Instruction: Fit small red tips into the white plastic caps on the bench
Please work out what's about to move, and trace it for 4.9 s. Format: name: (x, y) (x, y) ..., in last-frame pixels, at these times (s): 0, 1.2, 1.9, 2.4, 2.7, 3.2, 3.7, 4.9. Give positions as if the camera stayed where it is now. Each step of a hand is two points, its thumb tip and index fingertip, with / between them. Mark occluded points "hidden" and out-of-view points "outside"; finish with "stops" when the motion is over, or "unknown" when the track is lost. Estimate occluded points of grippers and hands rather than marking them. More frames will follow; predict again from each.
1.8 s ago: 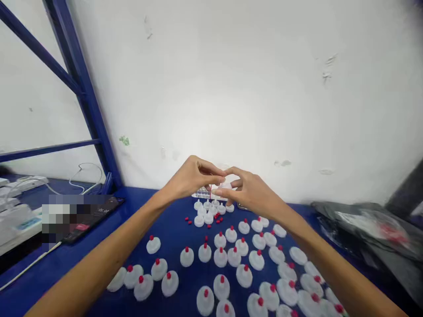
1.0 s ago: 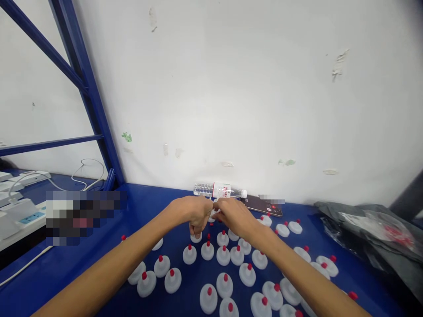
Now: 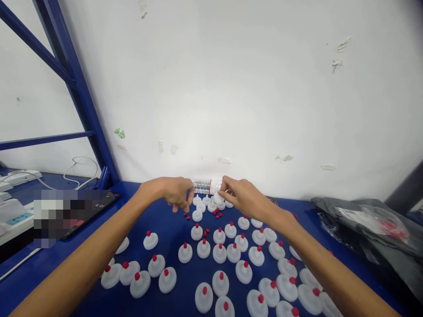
white plastic cap: (218, 198) (217, 190) (214, 198) (177, 225) stops
white plastic cap: hidden hidden hidden (222, 205) (222, 205) (220, 193) (219, 199) (217, 187)
small red tip: hidden hidden (211, 190) (196, 201) (188, 207) (176, 217) stops
left hand: (190, 215)/(189, 207) (201, 192)/(201, 196) (211, 195)/(209, 197) (194, 215)/(192, 209) (189, 218)/(187, 213) (191, 215)/(189, 209) (196, 215)/(193, 210) (211, 182)/(215, 183)
right hand: (223, 193)/(224, 196) (207, 202)/(208, 185) (207, 192)/(208, 179) (226, 204)/(219, 202) (226, 200)/(225, 205) (224, 187)/(227, 192) (219, 189)/(224, 194) (226, 179)/(221, 184)

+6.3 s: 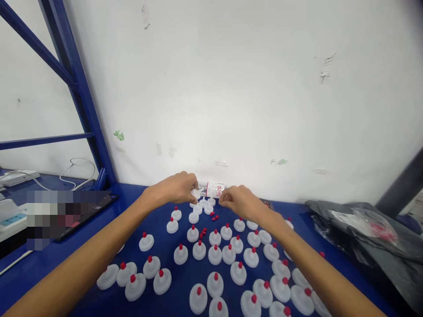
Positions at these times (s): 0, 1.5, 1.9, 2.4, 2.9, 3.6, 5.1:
white plastic cap: (196, 193) (202, 198) (209, 192) (226, 200) (230, 213) stops
small red tip: hidden (209, 186) (212, 184) (224, 193) (227, 199) (231, 207) (231, 207)
left hand: (197, 204)/(197, 193) (204, 209)/(206, 198) (214, 200)/(211, 196) (210, 203)/(207, 203) (210, 214)/(216, 219) (204, 210)/(207, 212) (213, 185)/(213, 187)
right hand: (221, 202)/(218, 204) (211, 188)/(209, 190) (211, 185)/(211, 186) (224, 196)/(223, 194) (225, 207)/(226, 206) (227, 191)/(225, 196) (213, 193)/(212, 185)

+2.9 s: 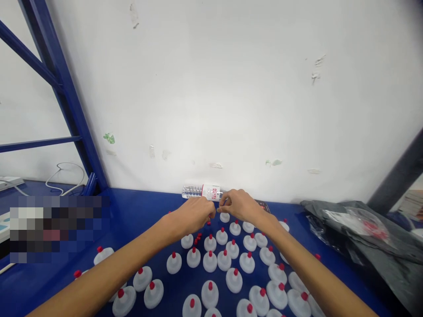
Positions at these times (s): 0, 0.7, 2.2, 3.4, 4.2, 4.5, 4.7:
white plastic cap: hidden hidden (211, 192) (176, 214) stops
white plastic cap: hidden hidden hidden (205, 215) (201, 201) (188, 189) (186, 191)
small red tip: (221, 202) (225, 210) stops
small red tip: hidden hidden (207, 186) hidden hidden (175, 207) (175, 207)
left hand: (205, 218)/(211, 223) (198, 214)/(201, 216) (207, 188)/(207, 190) (180, 213)/(179, 207) (204, 209)/(200, 200) (190, 198)/(187, 194) (187, 198)/(183, 195)
right hand: (220, 210)/(221, 208) (222, 194)/(220, 199) (206, 197)/(206, 188) (209, 213)/(204, 213) (205, 192)/(204, 195) (209, 197)/(205, 201) (212, 214)/(207, 219)

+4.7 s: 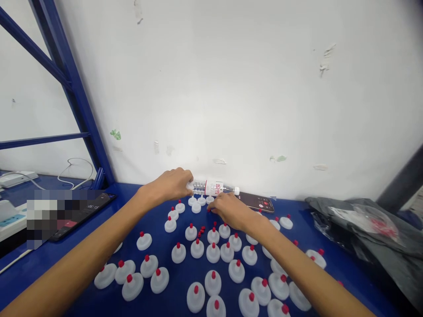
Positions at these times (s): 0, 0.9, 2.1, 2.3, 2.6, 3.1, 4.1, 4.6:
white plastic cap: (190, 186) (190, 188) (204, 193) (204, 191) (209, 178) (214, 215) (216, 215) (217, 214)
small red tip: hidden hidden (208, 186) (208, 184) (215, 174) (213, 209) hidden hidden
left hand: (191, 192)/(187, 190) (192, 195)/(186, 192) (211, 205)/(209, 193) (214, 201)/(216, 183) (217, 190)/(217, 169) (199, 196)/(201, 197) (203, 200)/(201, 203) (211, 201)/(207, 199)
right hand: (216, 209)/(210, 213) (219, 212)/(213, 213) (207, 189)/(205, 188) (207, 185)/(206, 184) (212, 177)/(212, 175) (211, 209)/(209, 210) (222, 228)/(218, 229) (222, 219)/(219, 222)

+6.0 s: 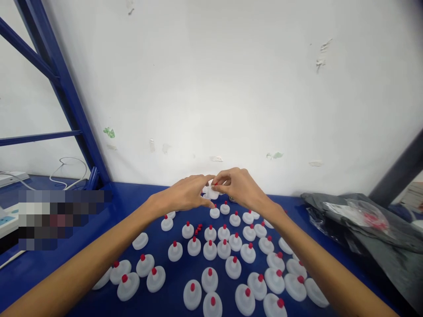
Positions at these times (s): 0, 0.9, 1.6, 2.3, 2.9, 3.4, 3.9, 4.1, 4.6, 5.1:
white plastic cap: (213, 191) (224, 219) stops
white plastic cap: hidden hidden (219, 186) (217, 185) (210, 185) (206, 186) (189, 213) (187, 212) stops
white plastic cap: hidden hidden (206, 198) (206, 198) (206, 198) (206, 198) (206, 198) (206, 198) (205, 197) (221, 185)
small red tip: (215, 184) (225, 212) stops
left hand: (213, 204)/(217, 182) (196, 195)/(194, 196) (200, 217)/(198, 220) (198, 200)/(200, 203) (211, 178)/(210, 178) (208, 177)/(206, 179) (205, 200)/(203, 194) (201, 206)/(200, 200) (193, 198)/(192, 191) (205, 225)/(201, 221)
right hand: (215, 189)/(212, 189) (216, 206)/(217, 199) (215, 188)/(220, 182) (214, 188)/(218, 188) (200, 186)/(206, 191) (198, 192)/(204, 177) (219, 192)/(215, 192) (220, 193)/(215, 193) (202, 195)/(205, 190) (223, 181)/(224, 184)

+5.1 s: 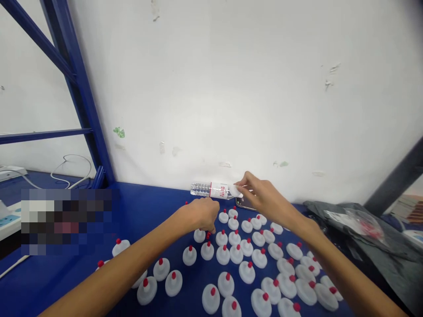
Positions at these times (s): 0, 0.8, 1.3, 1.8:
small red tip: hidden (231, 174) (240, 179) hidden
left hand: (219, 229)/(214, 225) (232, 173)/(231, 177) (245, 182)/(242, 182) (243, 187)/(241, 187)
right hand: (239, 187)/(240, 190) (233, 192)/(230, 189) (238, 186)/(235, 180) (237, 190)/(234, 178)

